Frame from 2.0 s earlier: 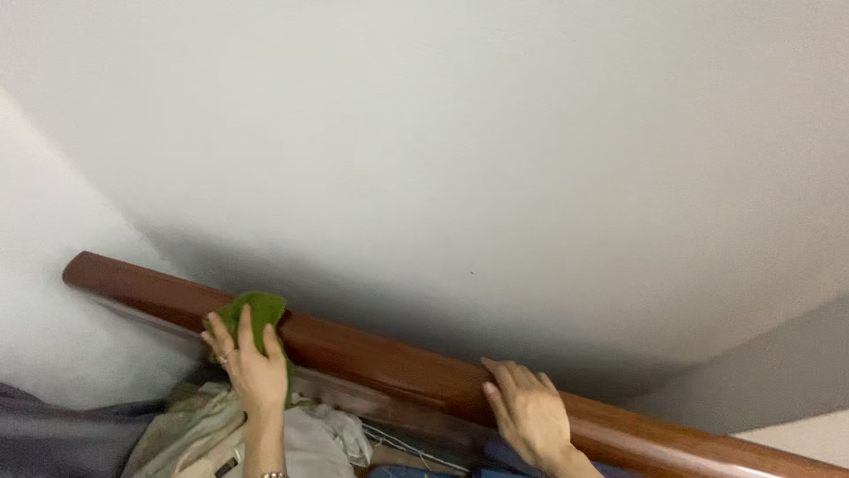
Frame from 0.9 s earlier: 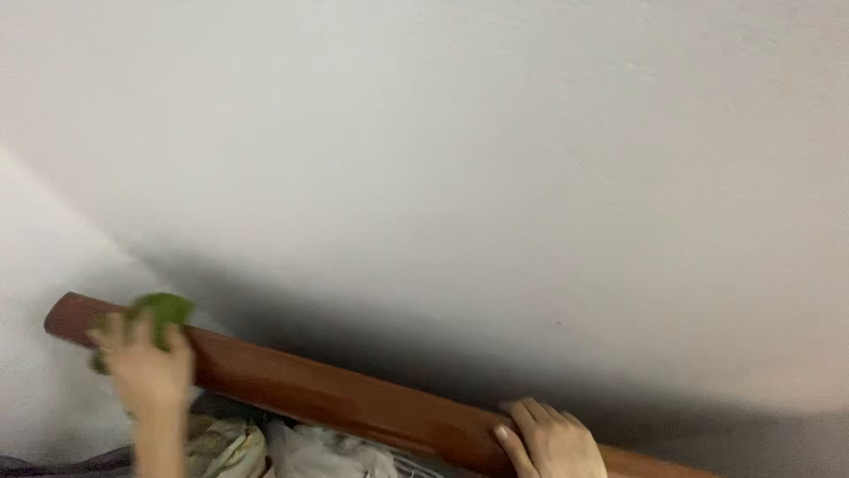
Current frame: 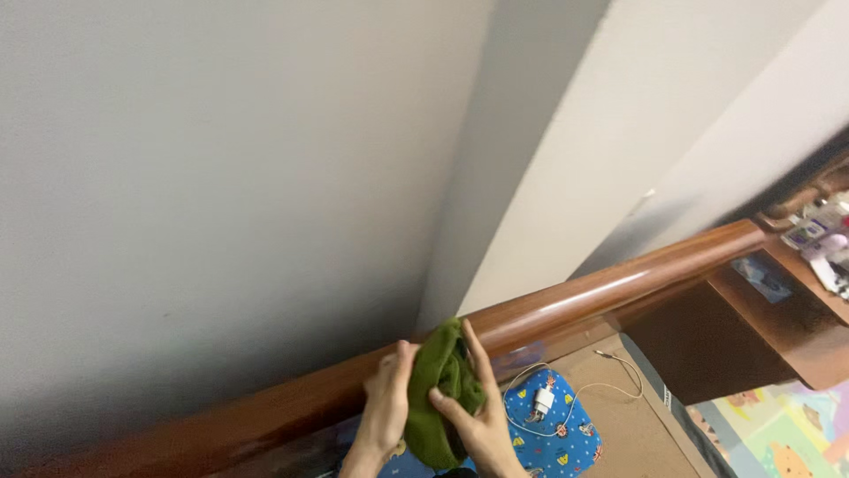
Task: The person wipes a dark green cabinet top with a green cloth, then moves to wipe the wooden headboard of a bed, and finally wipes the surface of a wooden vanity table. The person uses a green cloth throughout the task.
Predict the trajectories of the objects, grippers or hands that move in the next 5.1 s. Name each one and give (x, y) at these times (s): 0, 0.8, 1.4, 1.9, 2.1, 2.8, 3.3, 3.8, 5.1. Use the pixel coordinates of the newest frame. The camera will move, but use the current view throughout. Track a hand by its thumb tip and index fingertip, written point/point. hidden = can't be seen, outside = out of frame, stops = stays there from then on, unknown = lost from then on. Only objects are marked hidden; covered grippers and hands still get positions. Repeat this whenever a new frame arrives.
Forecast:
green cloth: (442, 392) (487, 346) (581, 318) (542, 324) (563, 336) (553, 337) (539, 325) (475, 348) (526, 345)
left hand: (385, 348)/(348, 331) (397, 353)/(370, 324) (432, 352)/(394, 321) (442, 372)/(418, 329) (446, 378)/(428, 333) (441, 372)/(426, 331) (437, 371)/(423, 329) (440, 377)/(422, 335) (530, 372)/(521, 315)
right hand: (430, 399)/(447, 336) (472, 370)/(468, 342) (571, 310)/(592, 293) (521, 349)/(529, 323) (533, 344)/(549, 322) (528, 351)/(542, 328) (532, 324)/(540, 304) (475, 371)/(472, 345) (514, 382)/(519, 353)

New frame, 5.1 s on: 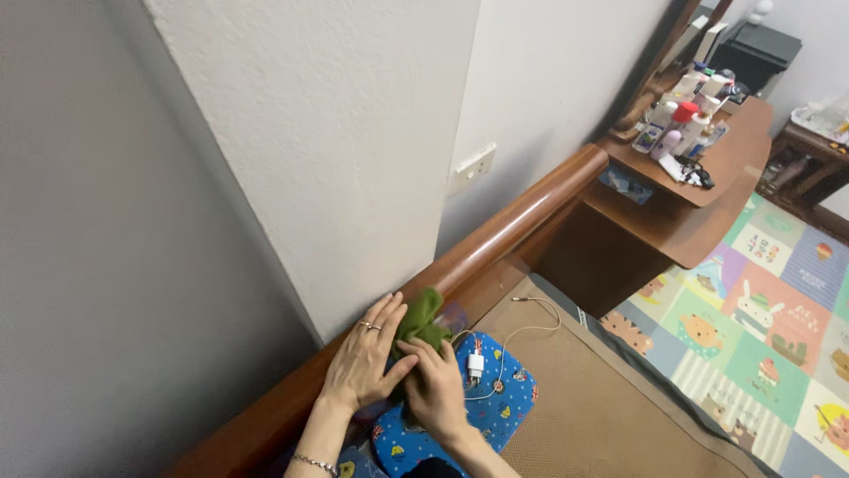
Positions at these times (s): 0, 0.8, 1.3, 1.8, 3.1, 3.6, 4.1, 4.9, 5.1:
green cloth: (417, 332) (434, 370) (448, 421) (446, 329) (538, 262) (483, 253) (503, 230) (527, 240) (489, 279)
left hand: (417, 359)/(399, 306) (406, 367)/(417, 353) (364, 368)/(373, 346) (394, 346)/(391, 323) (480, 294)/(462, 243) (483, 300)/(460, 248) (489, 276)/(470, 240) (529, 218)/(492, 188) (534, 214)/(493, 184)
right hand: (416, 371)/(410, 342) (454, 366)/(455, 312) (479, 399)/(460, 386) (418, 329)/(447, 321) (531, 248)/(541, 233) (462, 257)/(474, 235) (488, 218)/(502, 207) (548, 224)/(548, 231) (508, 256)/(506, 266)

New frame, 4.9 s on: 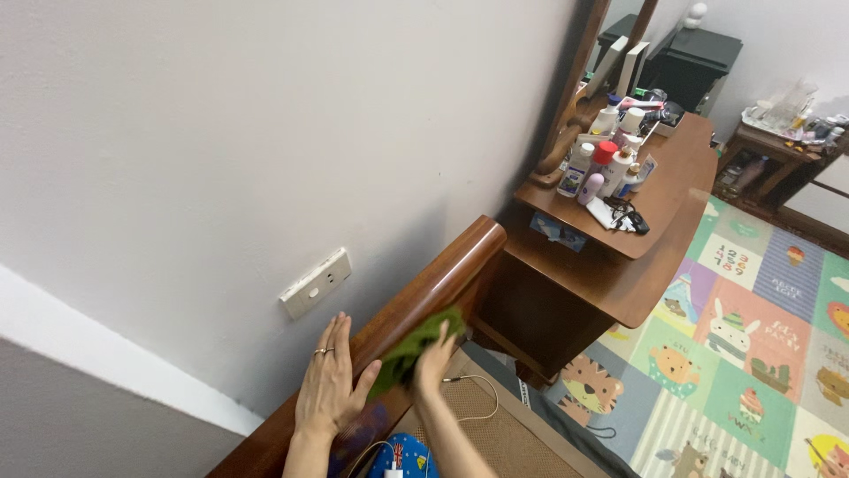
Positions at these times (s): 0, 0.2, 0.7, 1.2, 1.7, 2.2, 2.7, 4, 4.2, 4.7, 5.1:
green cloth: (422, 345) (370, 407) (432, 339) (427, 308) (413, 360) (460, 273) (379, 362) (381, 331) (399, 319) (369, 369) (460, 255)
left hand: (379, 357)/(342, 313) (381, 355)/(342, 309) (386, 361)/(347, 313) (380, 364)/(341, 313) (376, 367)/(337, 318) (373, 364)/(334, 317) (372, 369)/(332, 319) (307, 410)/(292, 345) (304, 419)/(288, 350) (320, 403)/(303, 350) (386, 359)/(340, 318)
right hand: (441, 328)/(452, 327) (388, 379)/(400, 378) (454, 322)/(451, 315) (422, 285)/(459, 274) (442, 335)/(446, 323) (439, 253)/(457, 243) (355, 355)/(381, 329) (344, 330)/(360, 311) (364, 311)/(386, 297) (338, 369)/(358, 340) (427, 252)/(443, 240)

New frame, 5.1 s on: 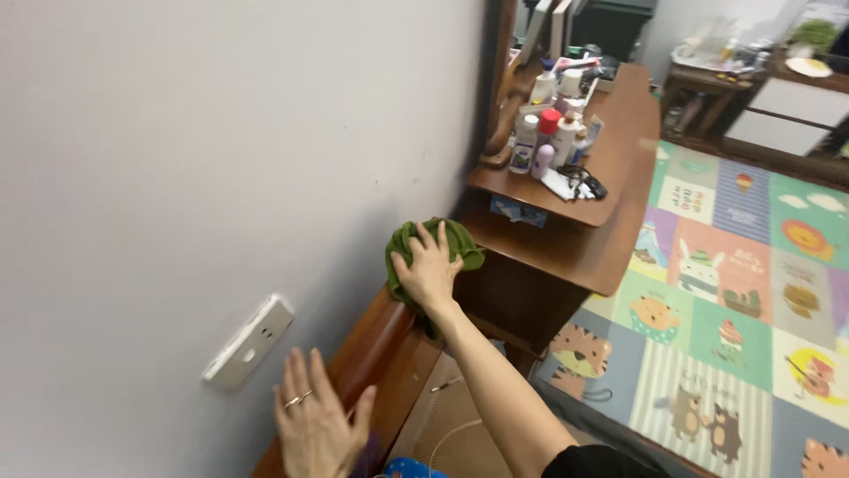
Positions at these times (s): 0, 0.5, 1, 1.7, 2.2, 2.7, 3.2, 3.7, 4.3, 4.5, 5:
green cloth: (431, 259) (406, 379) (440, 292) (447, 318) (429, 301) (459, 242) (416, 279) (319, 375) (413, 349) (395, 358) (361, 320)
left hand: (369, 389)/(310, 353) (376, 369)/(323, 338) (366, 392)/(315, 359) (360, 396)/(314, 366) (372, 314)/(342, 307) (429, 279)/(382, 258) (368, 309)/(324, 287) (271, 364)/(243, 347) (289, 370)/(246, 353) stops
right hand: (396, 262)/(410, 245) (432, 342)/(423, 352) (457, 268)/(441, 271) (464, 293)/(445, 303) (430, 290)/(437, 292) (455, 219)/(459, 208) (396, 270)/(402, 252) (333, 419)/(323, 398) (409, 317)/(409, 295) (393, 296)/(404, 270) (341, 327)/(338, 301)

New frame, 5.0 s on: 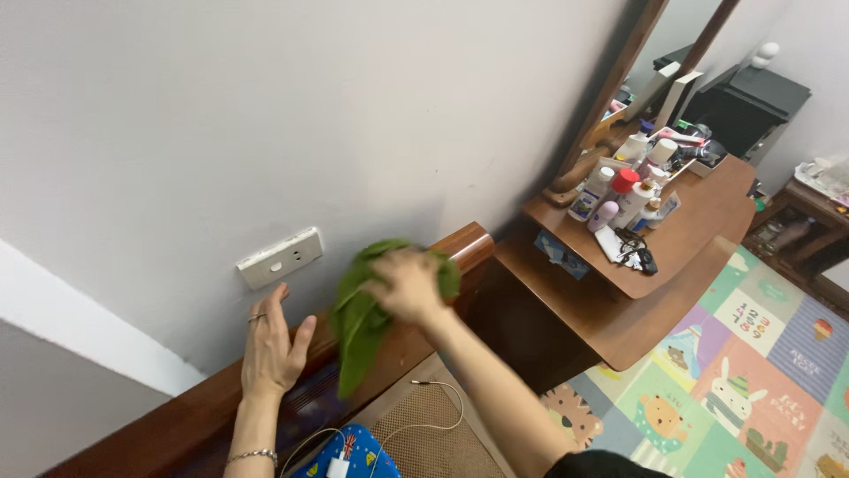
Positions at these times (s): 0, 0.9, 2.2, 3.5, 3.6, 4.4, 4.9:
green cloth: (385, 295) (411, 282) (343, 329) (512, 322) (494, 318) (481, 267) (455, 284)
left hand: (312, 316)/(280, 287) (318, 320)/(285, 288) (312, 321)/(281, 286) (496, 331)/(498, 317) (475, 318)/(477, 306) (433, 299)/(395, 254) (432, 301)/(396, 254)
right hand: (366, 294)/(371, 271) (403, 276)/(405, 258) (348, 344)/(338, 318) (542, 325)/(541, 290) (513, 315)/(524, 274) (483, 235)/(494, 233) (428, 278)/(462, 261)

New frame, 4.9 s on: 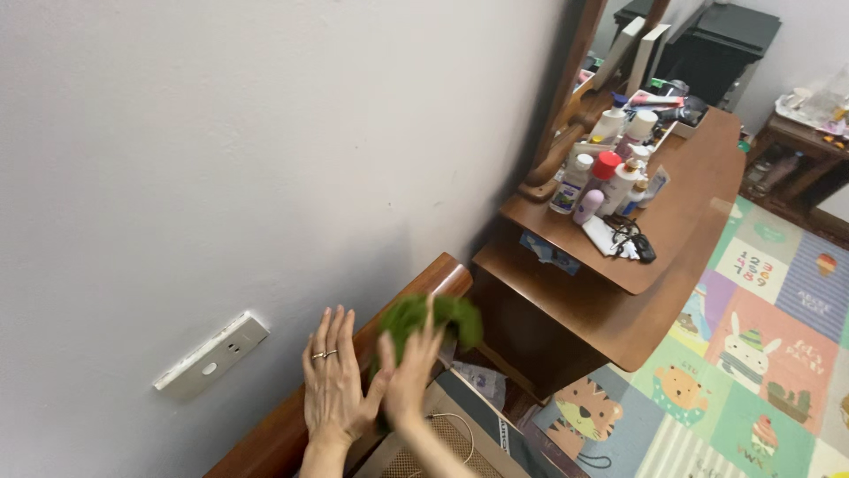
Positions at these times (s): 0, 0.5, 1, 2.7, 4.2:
green cloth: (422, 332) (391, 410) (402, 342) (411, 356) (417, 308)
left hand: (392, 364)/(345, 311) (396, 369)/(346, 311) (232, 472)/(201, 418) (351, 342)/(310, 316) (319, 336)/(300, 331)
right hand: (388, 330)/(427, 301) (416, 372)/(416, 381) (368, 353)/(385, 318) (416, 393)/(404, 355) (430, 280)/(425, 270)

